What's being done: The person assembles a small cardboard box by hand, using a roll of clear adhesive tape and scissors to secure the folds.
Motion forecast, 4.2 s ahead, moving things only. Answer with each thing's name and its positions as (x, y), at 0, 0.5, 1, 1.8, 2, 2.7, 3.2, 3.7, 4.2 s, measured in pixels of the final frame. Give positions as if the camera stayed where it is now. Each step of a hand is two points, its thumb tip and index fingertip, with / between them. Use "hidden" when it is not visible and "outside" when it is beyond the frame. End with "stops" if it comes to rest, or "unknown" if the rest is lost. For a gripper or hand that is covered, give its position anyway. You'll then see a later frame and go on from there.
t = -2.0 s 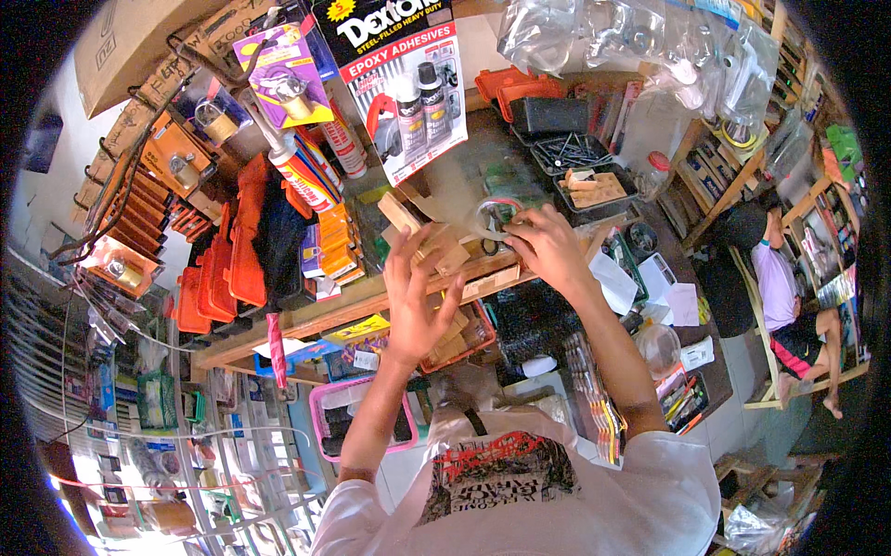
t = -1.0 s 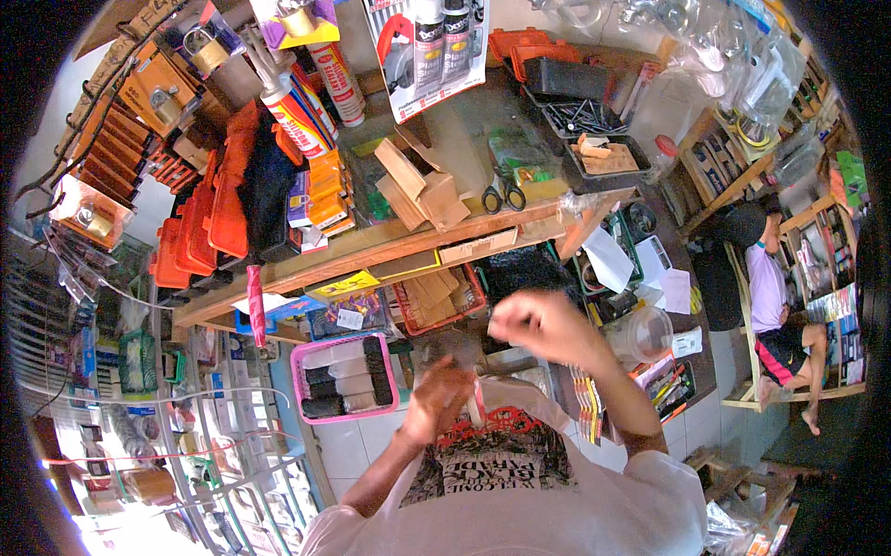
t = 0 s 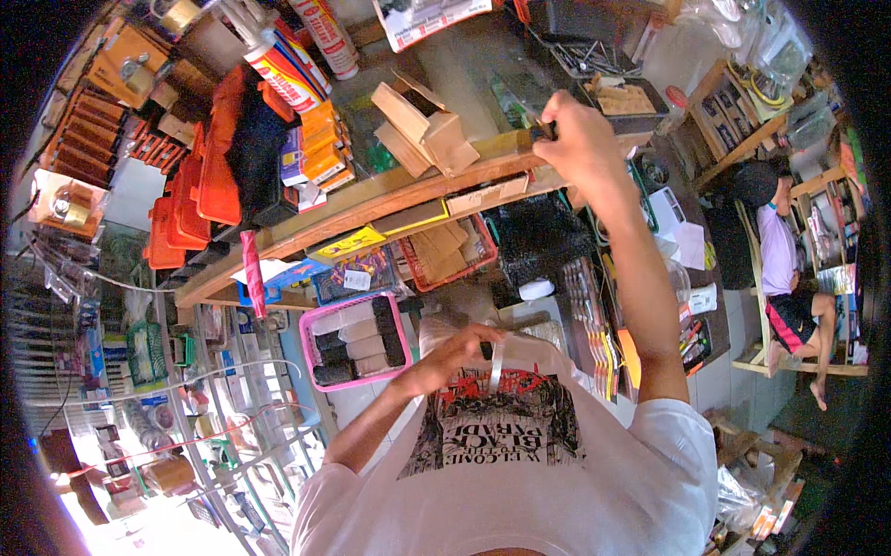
roll of clear adhesive tape: (497, 366) (487, 369) (489, 382) (493, 379) (492, 380) (487, 379) (485, 364) (482, 360) (461, 342)
black-handled scissors: (536, 122) (598, 333) (522, 362) (525, 360) (522, 362) (513, 360) (526, 346) (543, 146) (512, 128)
left hand: (472, 342)/(497, 341) (419, 294)/(483, 342) (415, 295)/(486, 349) (417, 297)/(492, 348) (417, 296)/(492, 348) (411, 299)/(485, 344) (482, 374)/(474, 318) (481, 358)/(460, 306) (441, 346)/(392, 280)
right hand: (542, 143)/(551, 121) (593, 365)/(574, 315) (552, 383)/(517, 352) (554, 380)/(521, 355) (549, 398)/(522, 357) (538, 387)/(512, 354) (554, 370)/(529, 340) (546, 158)/(555, 127) (522, 114)/(521, 110)

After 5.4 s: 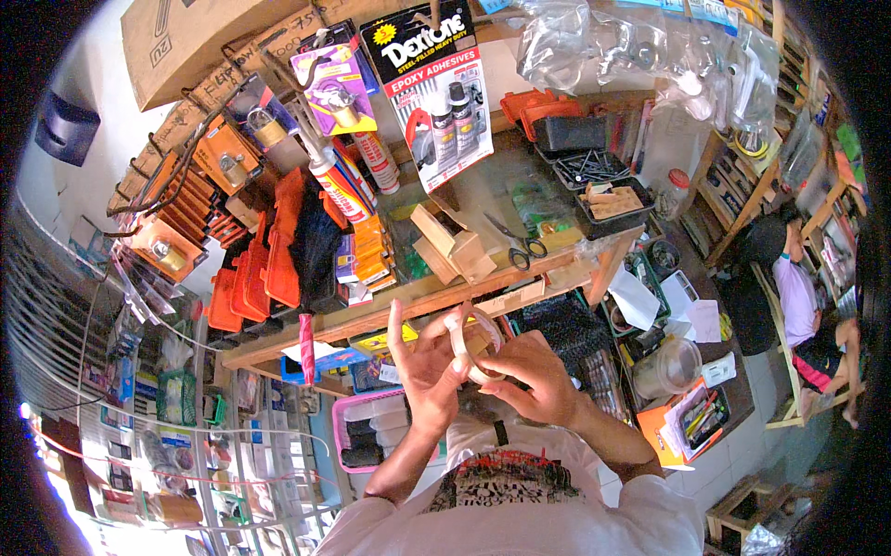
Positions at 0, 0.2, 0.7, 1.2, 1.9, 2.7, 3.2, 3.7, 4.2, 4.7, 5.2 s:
roll of clear adhesive tape: (477, 343) (479, 343) (472, 359) (526, 250) (527, 234) (527, 234) (527, 234) (527, 234) (527, 234) (527, 234) hidden
left hand: (464, 361)/(389, 305) (467, 360)/(393, 305) (441, 334)/(372, 334) (445, 316)/(376, 295) (396, 331)/(456, 290) (464, 287)/(425, 244) (450, 272)/(441, 242) (452, 274)/(448, 251) (454, 271)/(439, 240) (453, 272)/(448, 241) (452, 272)/(448, 252)
right hand: (480, 396)/(479, 364) (486, 391)/(483, 361) (477, 400)/(472, 371) (535, 286)/(527, 271) (495, 279)/(489, 253) (478, 234)/(486, 204) (459, 239)/(461, 210) (466, 240)/(469, 206) (461, 227)/(453, 209) (447, 226)/(448, 209) (436, 216)/(447, 193)

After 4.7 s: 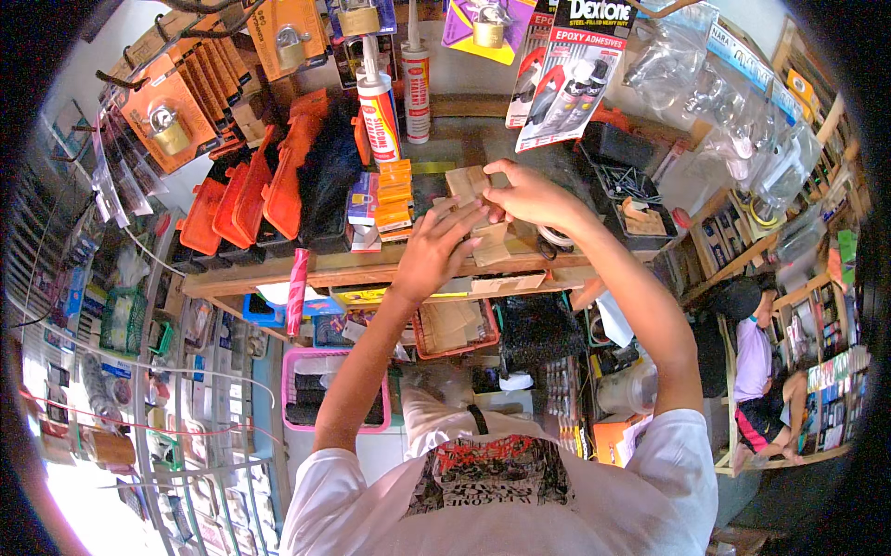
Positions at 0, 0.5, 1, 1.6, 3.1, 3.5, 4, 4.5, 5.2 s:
right hand: (484, 193)/(484, 177) (477, 179)/(488, 160) (478, 172)/(490, 165) (509, 245)/(498, 220) (500, 246)/(503, 219) (503, 243)/(503, 218) (497, 247)/(499, 219) (494, 246)/(496, 219) (482, 189)/(475, 146)

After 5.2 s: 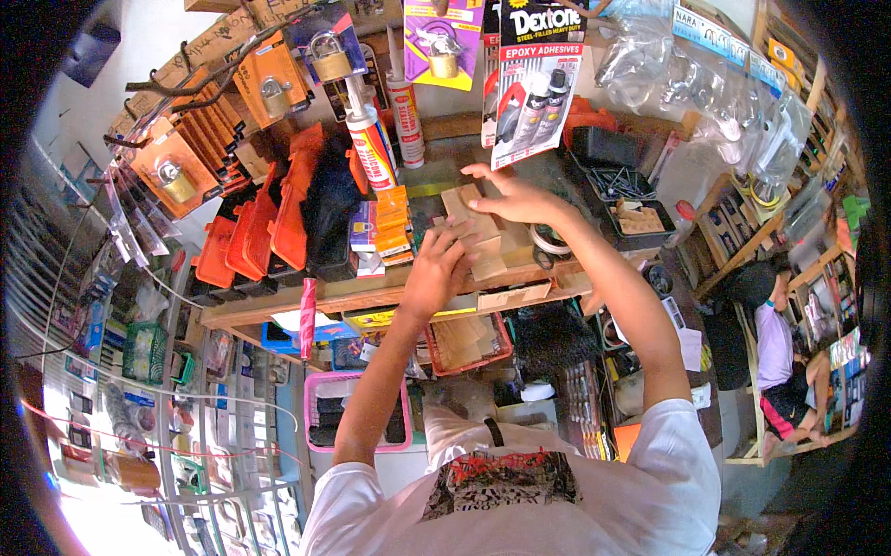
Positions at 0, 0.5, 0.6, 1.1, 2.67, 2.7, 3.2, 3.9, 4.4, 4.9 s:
roll of clear adhesive tape: (551, 236) (551, 236) (551, 236) (551, 236) hidden hidden (553, 232) (561, 282) (551, 355) (538, 362)
left hand: (472, 259)/(478, 236) (474, 260)/(476, 234) (474, 259)/(476, 234) (476, 259)/(476, 233) (481, 283)/(446, 234) (480, 283)/(447, 234) (482, 279)/(458, 231) (517, 320)/(494, 263) (521, 327)/(530, 287) (500, 329)/(497, 310)
right hand: (475, 207)/(465, 166) (486, 236)/(475, 179) (489, 235)/(476, 179) (489, 232)/(479, 176) (474, 214)/(496, 167) (467, 217)/(497, 176) (549, 247)/(554, 233) (569, 331)/(574, 313) (556, 397)/(561, 383) (564, 410)/(563, 392)

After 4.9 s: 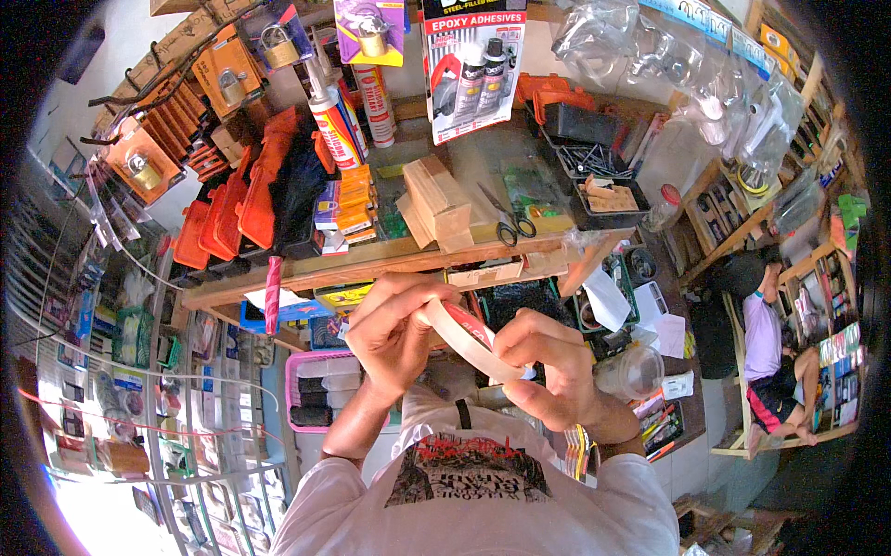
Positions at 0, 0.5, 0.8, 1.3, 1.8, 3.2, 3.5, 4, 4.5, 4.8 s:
roll of clear adhesive tape: (473, 338) (476, 349) (477, 352) (461, 350) (458, 349) (475, 312) (482, 313) (461, 353) (453, 461) (439, 470)
left hand: (439, 303)/(439, 284) (441, 313)/(443, 295) (440, 314)/(443, 298) (427, 315)/(429, 300) (421, 316)/(425, 302) (460, 359)/(458, 342) (458, 346)/(457, 334) (456, 349)/(451, 346) (442, 437)/(437, 427) (432, 445)/(430, 433)
right hand: (506, 390)/(506, 371) (510, 393)/(513, 382) (517, 399)/(515, 385) (500, 395)/(501, 384) (503, 391)/(499, 381) (467, 370)/(467, 341) (465, 368)/(468, 336) (460, 380)/(462, 369) (448, 465)/(448, 463) (488, 385)/(489, 376)

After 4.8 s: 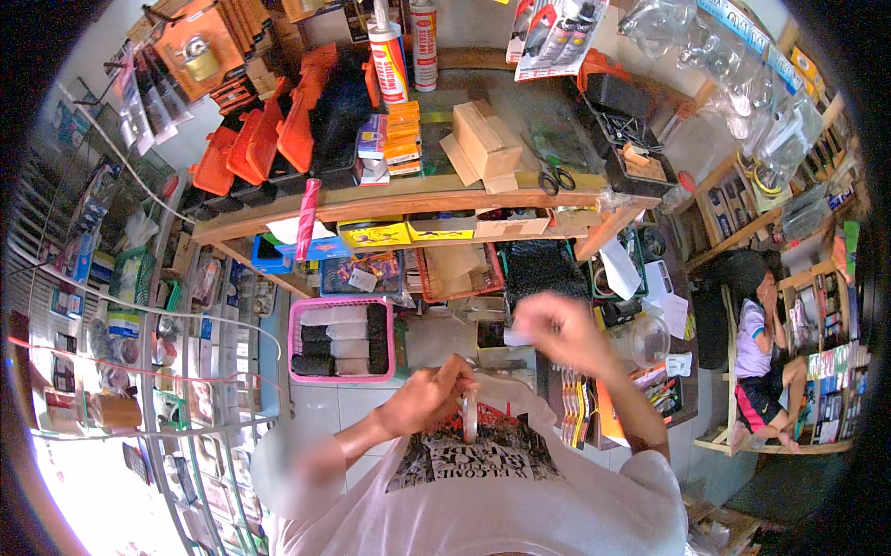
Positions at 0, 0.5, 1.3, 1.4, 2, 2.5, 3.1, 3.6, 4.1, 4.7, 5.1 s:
roll of clear adhesive tape: (471, 414) (440, 448) (392, 480) (391, 480) (398, 481) (398, 482) (402, 474) (401, 478) (397, 472) (403, 461) (410, 459)
black-handled scissors: (551, 171) (553, 163) (652, 222) (683, 269) (447, 471) (433, 462) (437, 454) (439, 452) (438, 447) (445, 432) (585, 217)
left hand: (461, 388)/(462, 374) (434, 407)/(427, 404) (394, 445)/(388, 434) (394, 444)/(388, 435) (405, 448)/(395, 440) (404, 445)/(397, 436) (400, 423)/(397, 418) (417, 465)/(386, 417) (411, 455)/(382, 414) (415, 447)/(392, 415) (408, 439)/(397, 395)
right hand: (525, 328)/(525, 320) (562, 177)/(563, 160) (655, 265)/(655, 226) (672, 301)/(665, 263) (486, 501)/(444, 463) (469, 486)/(429, 455) (467, 468)/(437, 445) (470, 475)/(445, 451) (468, 474)/(447, 440) (477, 456)/(455, 421) (571, 235)/(594, 222)

